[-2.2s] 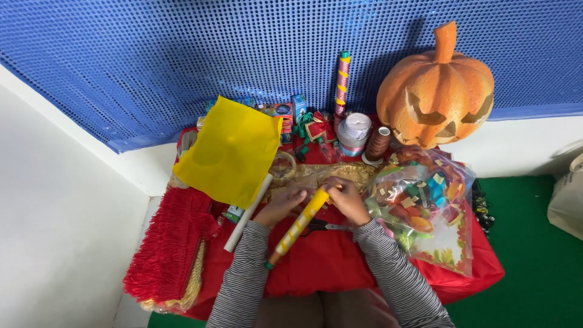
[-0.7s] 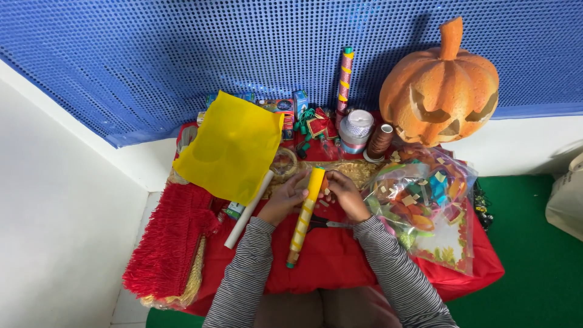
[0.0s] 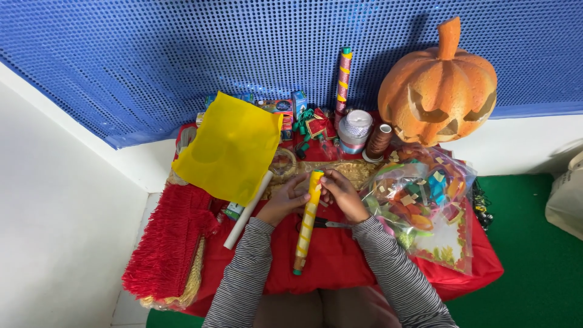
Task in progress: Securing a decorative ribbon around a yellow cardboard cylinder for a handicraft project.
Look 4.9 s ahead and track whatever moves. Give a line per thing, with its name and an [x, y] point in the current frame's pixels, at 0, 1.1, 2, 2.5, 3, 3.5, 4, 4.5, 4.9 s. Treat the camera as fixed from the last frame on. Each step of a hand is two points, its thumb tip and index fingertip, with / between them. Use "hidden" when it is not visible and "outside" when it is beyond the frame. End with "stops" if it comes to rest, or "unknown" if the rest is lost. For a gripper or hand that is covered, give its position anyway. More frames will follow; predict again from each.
clear plastic bag of ribbons: [422, 206] [422, 206] [406, 210] [410, 210] [411, 210] [408, 208] [412, 207] [407, 206] [402, 206]
right hand: [322, 178]/[317, 176] [318, 183]/[332, 161] [337, 252]/[337, 263] [365, 284]/[378, 289] [372, 282]/[374, 275] [372, 236]/[372, 231] [367, 206]/[376, 200] [358, 237]/[368, 230] [348, 258]/[351, 233]

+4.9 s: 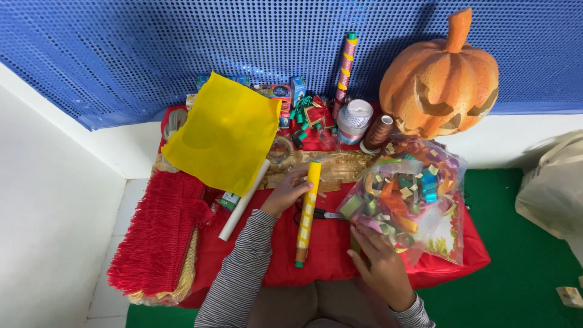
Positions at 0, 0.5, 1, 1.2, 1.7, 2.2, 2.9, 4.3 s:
copper-orange ribbon piece: hidden hidden [331, 235] [334, 236] [348, 236] [362, 235] [354, 239] [392, 223]
left hand: [313, 184]/[312, 171] [315, 185]/[322, 184] [315, 185]/[322, 183] [315, 186]/[322, 183] [318, 186]/[316, 186] [313, 186]/[315, 180] [309, 181]/[304, 166] [307, 180]/[304, 167]
right hand: [350, 252]/[353, 227] [343, 259]/[338, 240] [354, 249]/[353, 236] [349, 250]/[350, 241] [383, 212]/[388, 210] [372, 245]/[375, 229] [357, 242]/[360, 234] [399, 222]/[396, 220]

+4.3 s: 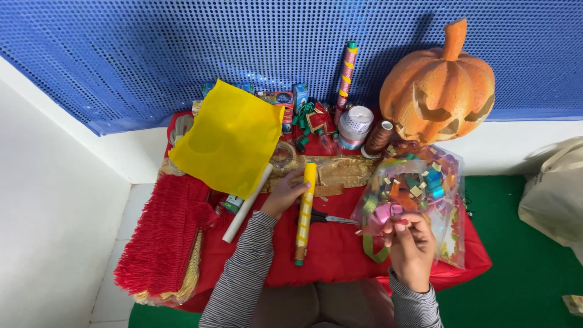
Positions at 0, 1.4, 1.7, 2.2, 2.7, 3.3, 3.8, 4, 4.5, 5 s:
yellow wrapped cardboard cylinder: [305, 214] [303, 217] [302, 216] [289, 210] [285, 189] [273, 156] [283, 151] [287, 149] [293, 158] [295, 157]
copper-orange ribbon piece: [394, 224] [330, 177] [334, 188] [349, 179] [366, 174] [361, 171] stops
copper-orange ribbon piece with tape: [329, 191] [329, 191] [329, 191] [329, 191] [329, 191] [329, 191] [341, 187] [343, 189] [344, 187] [340, 183]
left hand: [311, 184]/[308, 170] [313, 186]/[309, 175] [311, 183]/[309, 176] [295, 168]/[291, 164] [265, 162]/[265, 156] [241, 164]/[244, 159] [256, 158]/[256, 154] [265, 157]/[265, 153] [278, 158]/[276, 158] [278, 163]/[277, 163]
right hand: [401, 223]/[397, 221] [336, 182]/[338, 163] [341, 177]/[340, 172] [358, 172]/[358, 169] [363, 174]/[375, 160] [326, 192]/[317, 188] [305, 199]/[301, 194] [312, 196]/[302, 193] [309, 198]/[310, 197] [318, 186]/[317, 182]

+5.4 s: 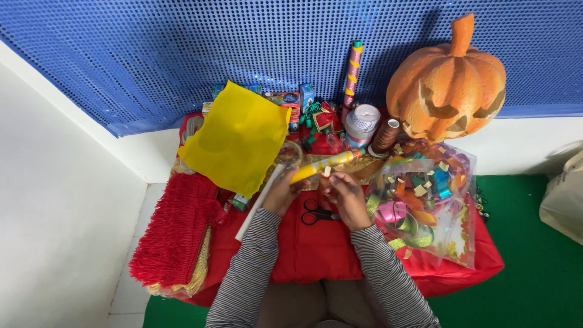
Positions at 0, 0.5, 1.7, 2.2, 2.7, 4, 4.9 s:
yellow wrapped cardboard cylinder: [326, 165] [340, 173] [326, 156] [333, 160] [329, 151] [341, 157] [342, 157]
copper-orange ribbon piece with tape: [324, 189] [339, 183] [332, 189] [329, 194] [339, 195] [331, 185] [331, 183]
left hand: [300, 166]/[302, 171] [309, 182]/[310, 179] [306, 168]/[312, 178] [313, 173]/[318, 183] [315, 173]/[316, 168] [324, 183]/[320, 174] [323, 182]/[317, 173]
right hand: [331, 177]/[329, 175] [349, 171]/[348, 171] [336, 178]/[337, 177] [334, 180]/[332, 176] [343, 171]/[337, 172] [331, 174]/[342, 169] [331, 174]/[334, 171]

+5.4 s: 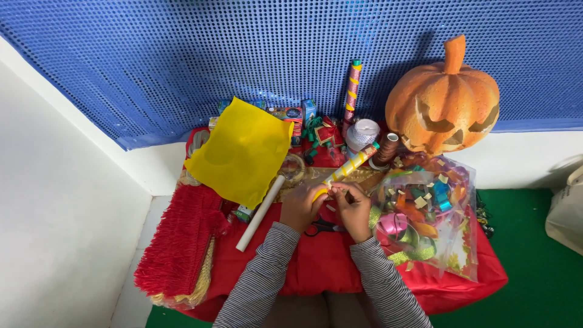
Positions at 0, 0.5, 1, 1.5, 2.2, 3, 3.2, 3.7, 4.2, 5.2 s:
left hand: [326, 196]/[324, 186] [326, 195]/[328, 183] [326, 194]/[328, 182] [326, 194]/[328, 181] [323, 191]/[329, 178] [327, 195]/[330, 181] [328, 194]/[331, 179] [326, 190]/[330, 178] [316, 185]/[320, 172] [313, 182]/[315, 172]
right hand: [333, 187]/[332, 184] [333, 188]/[331, 184] [335, 189]/[333, 183] [333, 188]/[336, 179] [336, 187]/[344, 181] [339, 184]/[347, 182] [336, 185]/[350, 184] [338, 185]/[352, 178] [331, 188]/[333, 191] [329, 189]/[333, 189]

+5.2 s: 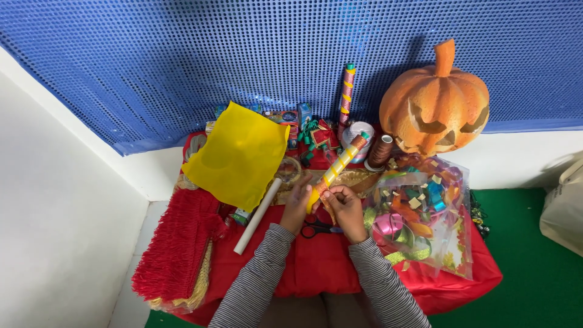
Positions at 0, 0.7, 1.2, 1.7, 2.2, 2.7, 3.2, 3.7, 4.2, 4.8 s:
left hand: [309, 185]/[310, 175] [312, 190]/[320, 187] [318, 194]/[319, 198] [320, 187]/[323, 199] [315, 184]/[315, 210] [311, 184]/[321, 200] [316, 186]/[324, 203] [327, 205]/[315, 203] [322, 197]/[315, 198] [314, 188]/[317, 209]
right hand: [325, 191]/[328, 191] [316, 196]/[315, 192] [326, 191]/[325, 186] [326, 189]/[328, 182] [326, 190]/[325, 187] [324, 189]/[326, 191] [325, 190]/[323, 191] [326, 189]/[326, 188] [328, 187]/[328, 195] [324, 191]/[324, 197]

